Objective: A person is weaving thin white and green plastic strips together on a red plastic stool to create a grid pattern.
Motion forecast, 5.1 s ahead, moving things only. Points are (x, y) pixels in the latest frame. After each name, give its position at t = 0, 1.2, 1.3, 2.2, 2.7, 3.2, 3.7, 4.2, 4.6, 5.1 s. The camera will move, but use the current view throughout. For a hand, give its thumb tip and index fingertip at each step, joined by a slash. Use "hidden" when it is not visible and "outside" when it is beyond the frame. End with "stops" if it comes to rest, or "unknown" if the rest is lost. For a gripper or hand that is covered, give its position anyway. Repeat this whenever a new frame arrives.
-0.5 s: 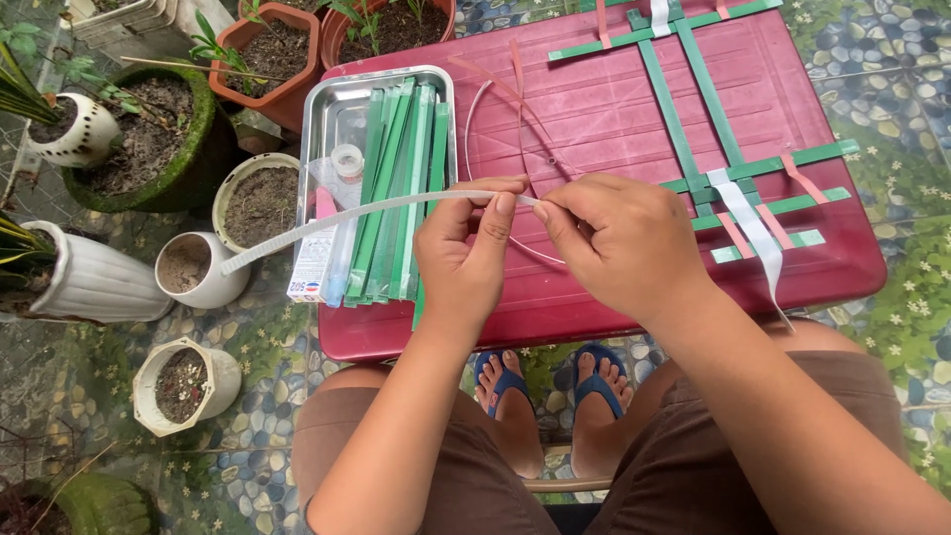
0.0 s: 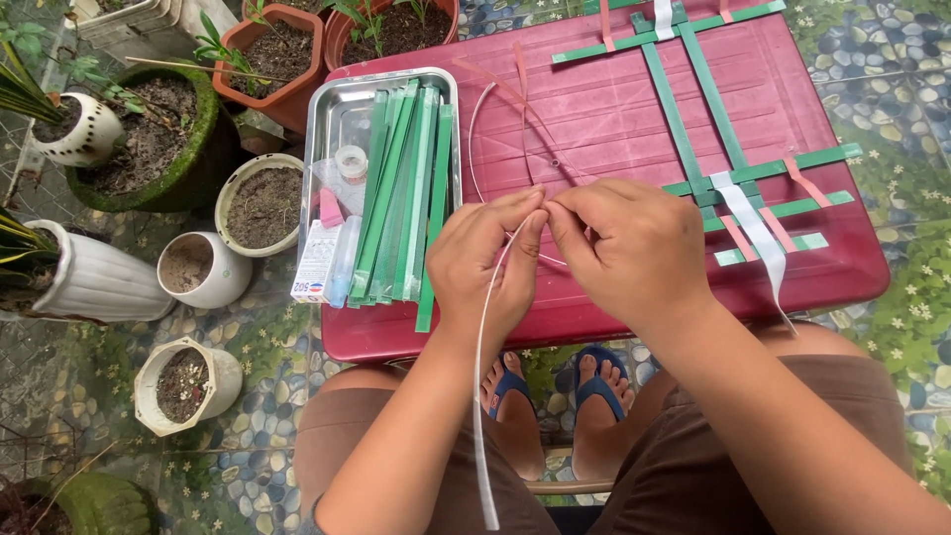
long white plastic strip: (480, 334) (370, 233) (365, 235) (352, 250) (347, 280) (461, 366) (333, 279) (324, 287) (450, 374) (319, 326)
left hand: (543, 210)/(546, 209) (530, 198)/(539, 198) (530, 199)/(540, 202) (535, 198)/(543, 195) (522, 201)/(527, 197) (544, 208)/(549, 204) (532, 200)/(543, 195) (519, 201)/(530, 197) (541, 206)/(548, 200) (533, 200)/(545, 203)

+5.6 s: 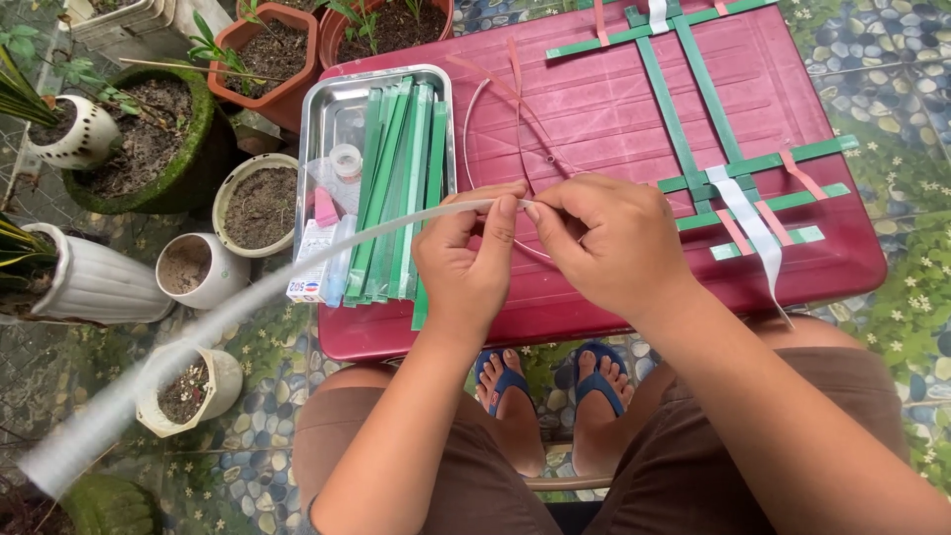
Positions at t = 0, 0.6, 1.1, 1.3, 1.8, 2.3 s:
long white plastic strip: (275, 282) (290, 317) (478, 371) (319, 344) (332, 350) (308, 162)
left hand: (508, 197)/(521, 195) (515, 199)/(528, 202) (531, 202)/(536, 198) (523, 198)/(533, 203) (529, 199)/(536, 204) (483, 178)/(498, 179)
right hand: (539, 200)/(535, 214) (540, 196)/(536, 210) (546, 198)/(549, 217) (542, 198)/(541, 213) (547, 197)/(543, 214) (554, 217)/(560, 227)

